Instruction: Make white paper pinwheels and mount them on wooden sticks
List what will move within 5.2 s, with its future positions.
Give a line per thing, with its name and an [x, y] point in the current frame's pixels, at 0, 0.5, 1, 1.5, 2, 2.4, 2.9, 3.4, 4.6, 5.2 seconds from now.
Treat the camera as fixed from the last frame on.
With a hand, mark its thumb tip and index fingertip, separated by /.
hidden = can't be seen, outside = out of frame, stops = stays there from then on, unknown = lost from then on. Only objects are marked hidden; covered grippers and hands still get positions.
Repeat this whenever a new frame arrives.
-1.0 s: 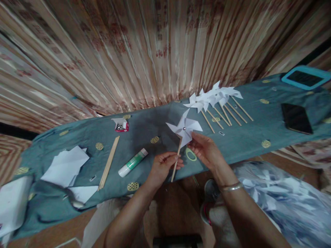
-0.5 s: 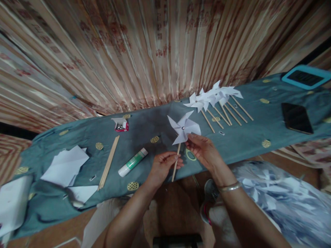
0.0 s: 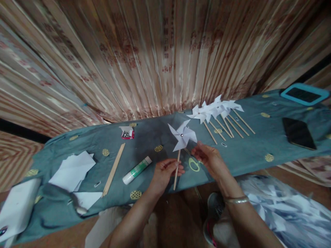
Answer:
white paper pinwheel on a wooden stick: [182, 138] [189, 146] [186, 146] [184, 144] stops
left hand: [182, 161]/[182, 163] [187, 170]/[186, 173] [185, 168]/[185, 172] [184, 166]/[184, 170] [183, 166]/[183, 170] [182, 166]/[183, 170] [183, 167]/[183, 171] [183, 168]/[183, 172] [183, 167]/[182, 170] [183, 166]/[182, 169]
right hand: [198, 142]/[194, 151] [200, 135]/[198, 138] [196, 139]/[195, 140] [192, 142]/[194, 144] [189, 145]/[189, 145] [187, 147]/[188, 147] [185, 149]/[184, 147] [198, 138]/[193, 142] [192, 144]/[192, 147] [189, 146]/[189, 150]

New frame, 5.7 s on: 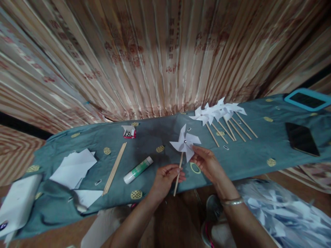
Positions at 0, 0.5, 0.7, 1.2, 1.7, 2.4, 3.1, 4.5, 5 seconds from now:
left hand: [184, 167]/[183, 170] [184, 168]/[184, 171] [186, 168]/[185, 172] [187, 172]/[188, 176] [188, 173]/[189, 176] [186, 170]/[186, 172] [185, 165]/[184, 167] [186, 164]/[186, 167] [185, 168]/[186, 170]
right hand: [192, 148]/[192, 152] [192, 147]/[191, 150] [195, 147]/[192, 146] [194, 148]/[192, 147] [194, 148]/[192, 140] [201, 144]/[200, 147] [194, 150]/[195, 152] [181, 156]/[186, 161] [207, 147]/[206, 152]

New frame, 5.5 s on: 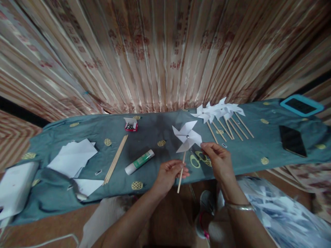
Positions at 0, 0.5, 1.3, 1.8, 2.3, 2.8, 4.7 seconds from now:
white paper pinwheel on a wooden stick: [187, 139] [185, 138] [185, 138] [182, 135] [193, 112] [202, 114] [196, 117]
left hand: [188, 163]/[187, 166] [187, 161]/[186, 164] [187, 161]/[185, 164] [185, 159]/[185, 162] [180, 159]/[177, 152] [179, 160]/[179, 155] unknown
right hand: [201, 145]/[201, 147] [194, 149]/[196, 154] [186, 151]/[189, 157] [179, 155]/[181, 159] [193, 130]/[193, 135] [203, 124]/[205, 124] [168, 155]/[172, 145]

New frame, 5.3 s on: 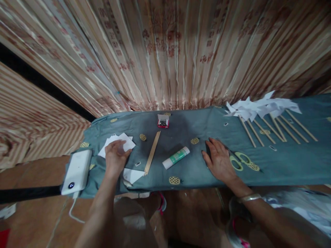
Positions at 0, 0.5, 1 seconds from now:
left hand: [130, 149]/[126, 142] [127, 147]/[127, 147] [110, 144]/[110, 145]

